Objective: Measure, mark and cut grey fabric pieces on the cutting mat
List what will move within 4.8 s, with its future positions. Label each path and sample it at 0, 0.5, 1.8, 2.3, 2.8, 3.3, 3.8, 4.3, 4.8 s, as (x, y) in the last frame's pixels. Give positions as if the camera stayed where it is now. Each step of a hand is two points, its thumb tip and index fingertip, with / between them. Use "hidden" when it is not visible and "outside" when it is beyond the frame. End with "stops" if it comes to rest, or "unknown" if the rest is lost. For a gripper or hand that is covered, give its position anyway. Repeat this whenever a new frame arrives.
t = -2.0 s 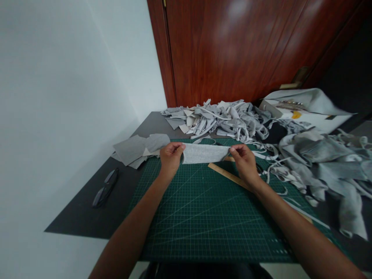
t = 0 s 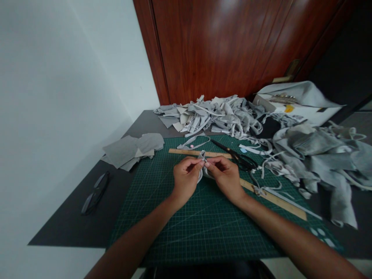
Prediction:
light grey fabric piece: (203, 167) (203, 168) (202, 168) (197, 167) (194, 163) (198, 166) (199, 165) (198, 166) (194, 167)
left hand: (203, 162)/(204, 163) (206, 163)/(207, 163) (202, 161)/(203, 160) (194, 155)/(196, 156) (187, 152)/(190, 153) (194, 157)/(198, 158) (193, 156)/(197, 157) (194, 156)/(197, 159) (190, 154)/(192, 156)
right hand: (205, 163)/(206, 163) (206, 163)/(206, 163) (210, 166)/(205, 154) (212, 166)/(209, 161) (200, 175)/(204, 161) (199, 170)/(206, 162) (201, 167)/(208, 165) (199, 176)/(203, 171) (205, 167)/(208, 166)

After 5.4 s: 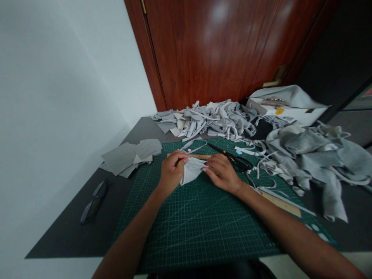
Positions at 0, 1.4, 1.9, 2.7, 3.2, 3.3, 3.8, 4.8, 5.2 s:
light grey fabric piece: (191, 170) (203, 186) (206, 190) (210, 171) (209, 171) (209, 172) (205, 175) (212, 164) (208, 171)
left hand: (187, 158)/(189, 160) (202, 168)/(202, 170) (205, 170)/(203, 172) (216, 178)/(215, 181) (215, 181)/(215, 172) (208, 172)/(213, 167) (208, 168)/(207, 167) (213, 172)/(210, 179) (211, 172)/(207, 165)
right hand: (204, 170)/(202, 169) (198, 173)/(198, 165) (199, 173)/(202, 180) (216, 155)/(214, 164) (214, 155)/(217, 165) (214, 154)/(217, 165) (211, 158)/(215, 168) (222, 150)/(224, 162) (215, 156)/(217, 166)

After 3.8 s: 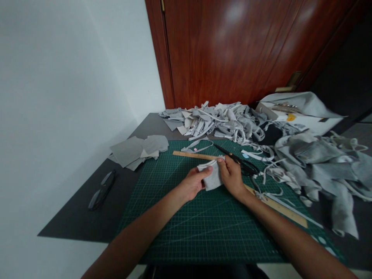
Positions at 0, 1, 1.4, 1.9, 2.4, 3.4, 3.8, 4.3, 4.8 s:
light grey fabric piece: (211, 174) (219, 164) (214, 171) (213, 170) (215, 172) (218, 179) (218, 181) (215, 181) (214, 180)
left hand: (215, 168)/(213, 167) (220, 172)/(215, 179) (218, 172)/(214, 165) (210, 164)/(205, 166) (212, 166)/(207, 167) (211, 167)/(210, 163) (218, 178)/(215, 164) (212, 166)/(209, 169) (207, 161)/(203, 157)
right hand: (219, 158)/(222, 169) (231, 152)/(231, 164) (224, 157)/(223, 167) (223, 155)/(223, 165) (221, 155)/(218, 159) (213, 170)/(216, 168) (214, 174)/(217, 170) (209, 180)/(213, 172) (206, 176)/(208, 172)

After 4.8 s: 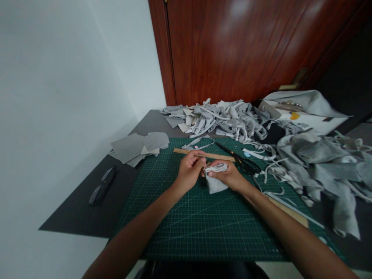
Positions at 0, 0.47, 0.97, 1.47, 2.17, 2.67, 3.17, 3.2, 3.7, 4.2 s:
light grey fabric piece: (216, 178) (218, 174) (214, 174) (209, 176) (275, 127) (288, 136) (301, 146) stops
grey rectangular fabric piece: (156, 140) (156, 140) (156, 140) (156, 140) (154, 142) (153, 141) (158, 135) (162, 136) (198, 158) (191, 182)
left hand: (208, 159)/(204, 155) (217, 167)/(212, 168) (209, 160)/(206, 166) (210, 163)/(207, 168) (168, 153)/(163, 149) (160, 145)/(159, 142) (152, 131)/(157, 124) (150, 131)/(158, 124) (180, 143)/(175, 140) (175, 159)/(172, 156)
right hand: (207, 174)/(209, 170) (210, 167)/(212, 163) (209, 165)/(212, 164) (211, 162)/(211, 164) (269, 136)/(272, 130) unknown

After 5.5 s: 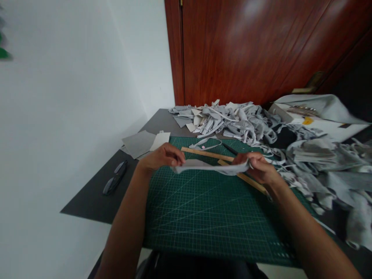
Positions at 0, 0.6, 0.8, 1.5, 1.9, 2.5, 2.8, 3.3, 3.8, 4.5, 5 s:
grey rectangular fabric piece: (210, 167) (202, 186) (202, 186) (198, 183) (193, 180) (210, 157) (204, 170) (199, 175) (206, 168) (214, 158) (219, 158)
left hand: (180, 164)/(184, 163) (183, 171)/(183, 163) (182, 171)/(181, 166) (198, 163)/(196, 161) (189, 165)/(193, 158) (188, 143)/(187, 140) (189, 145)/(188, 141) (186, 164)/(185, 157) (193, 184)/(201, 166) (201, 148)/(197, 147) (201, 154)/(196, 150)
right hand: (249, 159)/(240, 168) (218, 170)/(215, 165) (218, 173)/(218, 167) (213, 175)/(213, 169) (200, 203)/(199, 200) (228, 157)/(233, 154) (225, 158)/(227, 154) (208, 193)/(207, 184) (217, 164)/(219, 168) (233, 151)/(235, 150) (238, 149)/(241, 150)

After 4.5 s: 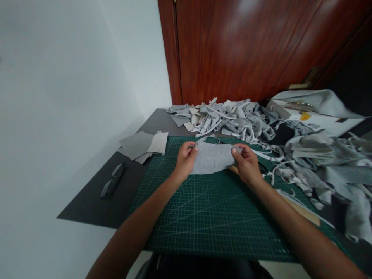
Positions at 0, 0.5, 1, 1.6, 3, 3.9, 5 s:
grey rectangular fabric piece: (213, 157) (218, 157) (218, 161) (221, 161) (215, 154) (212, 155) (216, 180)
left hand: (199, 147)/(196, 147) (200, 153)/(194, 150) (204, 156)/(205, 154) (209, 161)/(210, 161) (197, 147)/(192, 148) (194, 145)/(189, 140) (210, 175)/(213, 155)
right hand: (231, 149)/(234, 148) (236, 147)/(240, 148) (235, 151)/(238, 149) (239, 146)/(242, 145) (239, 146)/(247, 140) (236, 147)/(239, 146) (221, 162)/(222, 162)

